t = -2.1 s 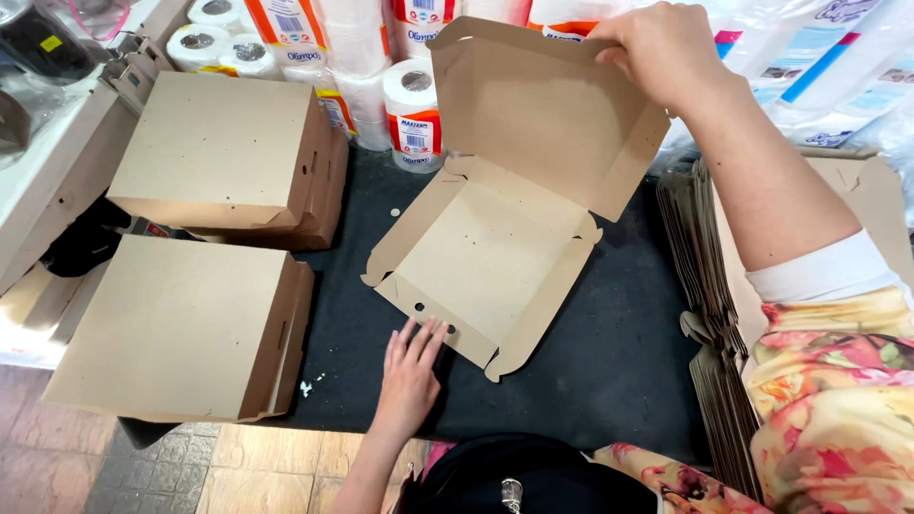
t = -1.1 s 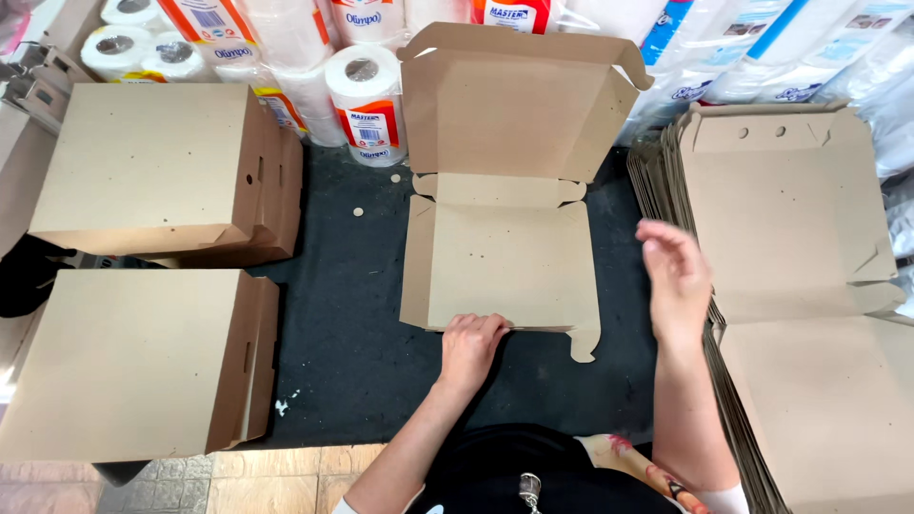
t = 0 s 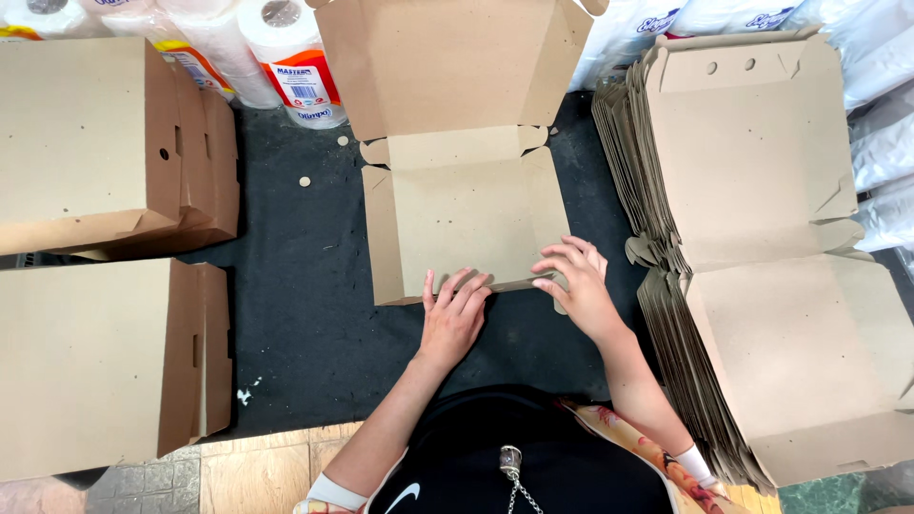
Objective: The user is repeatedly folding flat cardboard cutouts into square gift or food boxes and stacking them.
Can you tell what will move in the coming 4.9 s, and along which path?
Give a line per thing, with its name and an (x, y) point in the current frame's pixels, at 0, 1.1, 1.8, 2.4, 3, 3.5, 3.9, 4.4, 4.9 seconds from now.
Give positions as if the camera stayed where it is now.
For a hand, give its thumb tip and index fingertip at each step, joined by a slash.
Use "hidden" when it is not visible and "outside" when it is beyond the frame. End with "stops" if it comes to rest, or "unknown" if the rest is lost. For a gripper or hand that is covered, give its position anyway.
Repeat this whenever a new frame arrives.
left hand: (483, 301)/(489, 293) (498, 301)/(519, 274) (499, 302)/(519, 275) (391, 316)/(383, 285) (382, 303)/(377, 304) (416, 293)/(415, 294) (408, 295)/(405, 297) (468, 301)/(466, 298) (458, 327)/(449, 282)
right hand: (534, 283)/(536, 272) (561, 275)/(562, 271) (540, 279)/(540, 274) (484, 282)/(479, 270) (442, 291)/(444, 291) (443, 289)/(447, 284) (443, 291)/(447, 285) (534, 154)/(589, 107) (563, 126)/(555, 134)

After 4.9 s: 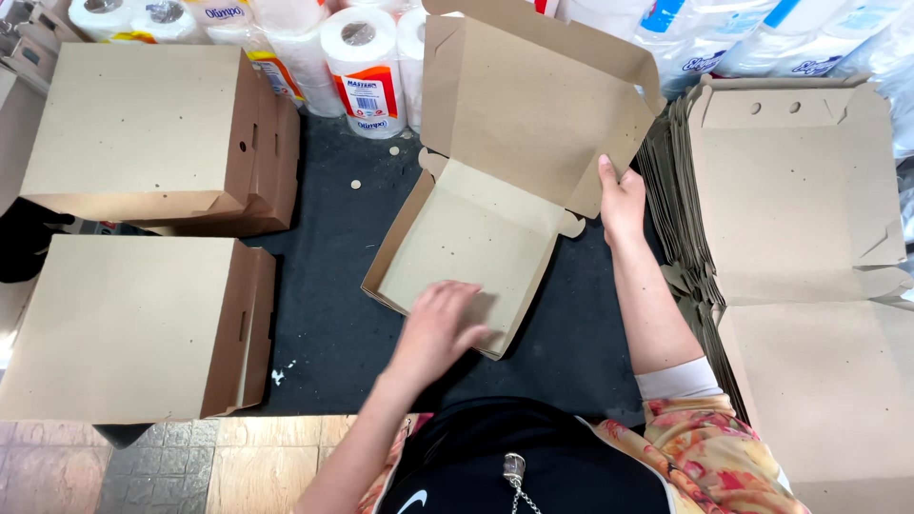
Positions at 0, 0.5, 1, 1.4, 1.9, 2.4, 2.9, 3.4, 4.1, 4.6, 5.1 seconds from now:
brown cardboard folding box: (503, 186) (586, 195) (584, 204) (585, 206) (583, 207) (578, 208) (572, 208) (506, 232) (438, 227) (435, 216) (431, 214)
left hand: (486, 334)/(482, 290) (456, 304)/(475, 259) (468, 303)/(488, 272) (478, 302)/(486, 267) (476, 305)/(485, 268) (474, 305)/(485, 268) (475, 301)/(485, 267) (401, 286)/(399, 284) (477, 318)/(481, 280) (486, 275)/(486, 264) (488, 276)/(488, 274)
right hand: (604, 153)/(596, 161) (684, 264)/(680, 261) (672, 285)/(677, 276) (559, 306)/(571, 283) (549, 277)/(545, 288) (537, 284)/(540, 294) (524, 275)/(529, 292) (568, 303)/(573, 299) (606, 293)/(621, 271) (611, 299)/(615, 287) (582, 287)/(586, 283)

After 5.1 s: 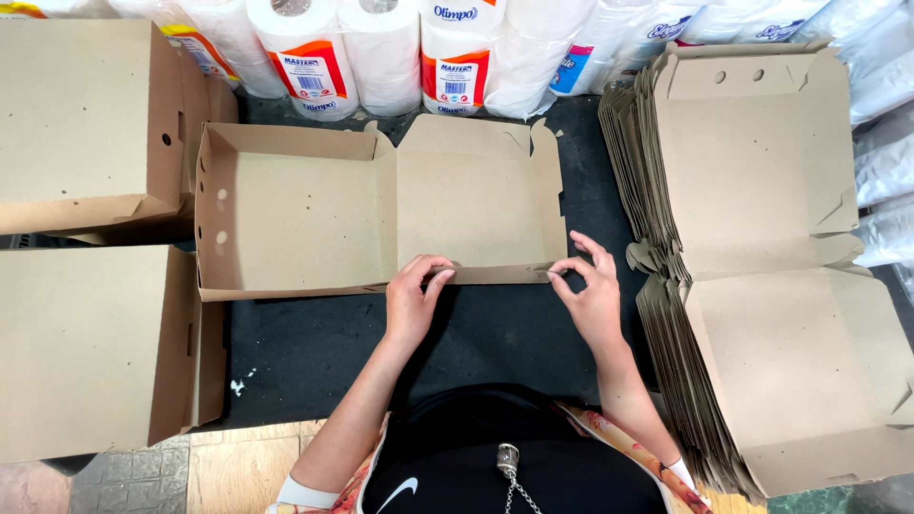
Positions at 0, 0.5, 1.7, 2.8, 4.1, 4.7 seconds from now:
brown cardboard folding box: (388, 207) (388, 207) (439, 199) (394, 97) (410, 205) (413, 205)
left hand: (453, 271)/(453, 268) (455, 275)/(456, 273) (439, 121)/(410, 64) (237, 97)/(240, 73) (308, 324)/(263, 320) (425, 267)/(416, 270)
right hand: (551, 276)/(554, 271) (546, 279)/(547, 277) (607, 262)/(609, 216) (519, 315)/(502, 314) (491, 276)/(491, 276) (501, 267)/(508, 263)

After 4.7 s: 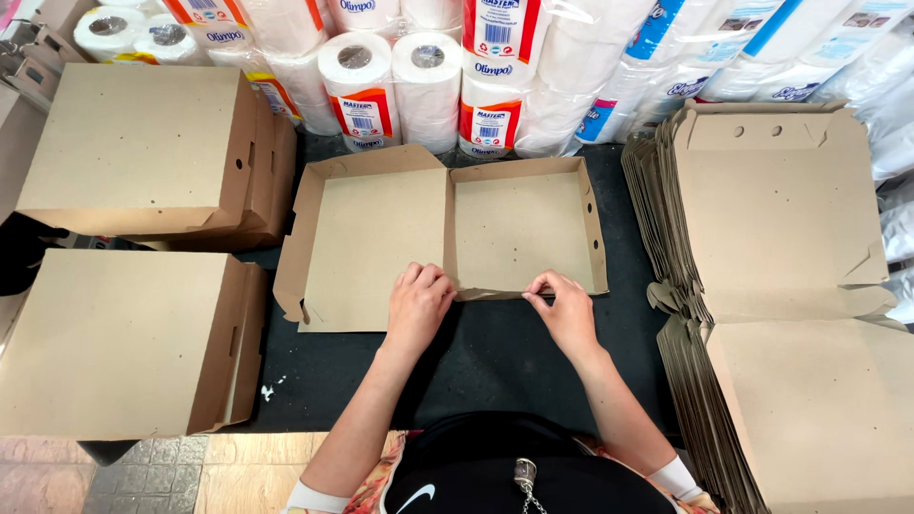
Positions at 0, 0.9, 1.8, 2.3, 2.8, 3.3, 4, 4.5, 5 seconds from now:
brown cardboard folding box: (446, 236) (466, 235) (525, 230) (522, 229) (524, 226) (524, 226) (500, 221) (523, 231) (512, 238)
left hand: (452, 294)/(444, 297) (482, 330)/(479, 284) (434, 299)/(448, 287) (353, 294)/(355, 292) (369, 293)/(364, 294) (389, 289)/(386, 291) (348, 235)/(330, 228) (447, 200)/(454, 128) (442, 302)/(425, 243)
right hand: (525, 299)/(532, 295) (540, 290)/(547, 288) (502, 326)/(497, 310) (513, 308)/(495, 283) (525, 301)/(505, 280) (519, 290)/(497, 279) (571, 316)/(551, 290) (612, 295)/(644, 274) (628, 299)/(594, 288)

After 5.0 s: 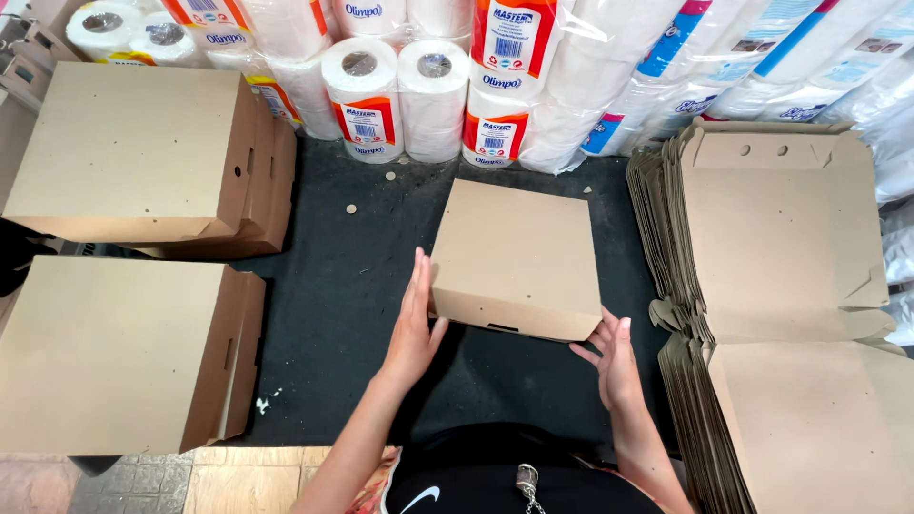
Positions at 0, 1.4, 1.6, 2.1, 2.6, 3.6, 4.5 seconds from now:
brown cardboard folding box: (517, 257) (496, 260) (456, 248) (170, 332) (95, 350) (79, 356) (79, 356)
brown cardboard folding box: (800, 326) (800, 326) (800, 326) (800, 326) (800, 326) (800, 326) (852, 355)
left hand: (443, 318)/(428, 259) (407, 318)/(411, 294) (370, 358)/(355, 322) outside/(152, 506) (143, 488)/(110, 475) (425, 333)/(422, 308) (747, 449)/(757, 445)
right hand: (631, 319)/(596, 304) (569, 318)/(577, 309) (559, 303)/(560, 289) (310, 274)/(300, 265) (193, 270)/(182, 254) (564, 354)/(555, 328) outside

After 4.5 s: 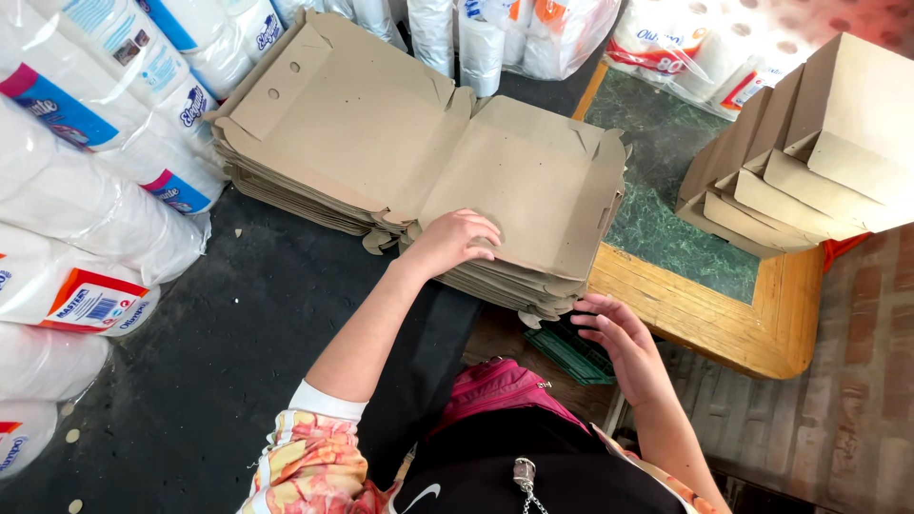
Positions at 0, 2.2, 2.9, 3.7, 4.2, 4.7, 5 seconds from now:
brown cardboard folding box: (436, 164) (262, 312) (58, 504) (113, 418) (117, 409) (108, 417) (106, 419)
left hand: (494, 259)/(496, 248) outside/(260, 493) outside/(294, 509) (320, 423)/(320, 424) (313, 416)/(309, 409) stops
right hand: (600, 320)/(587, 296) (453, 126)/(460, 110) outside (148, 266)/(103, 235) (376, 337)/(348, 345) (341, 371)/(336, 374) (334, 384)/(328, 390)

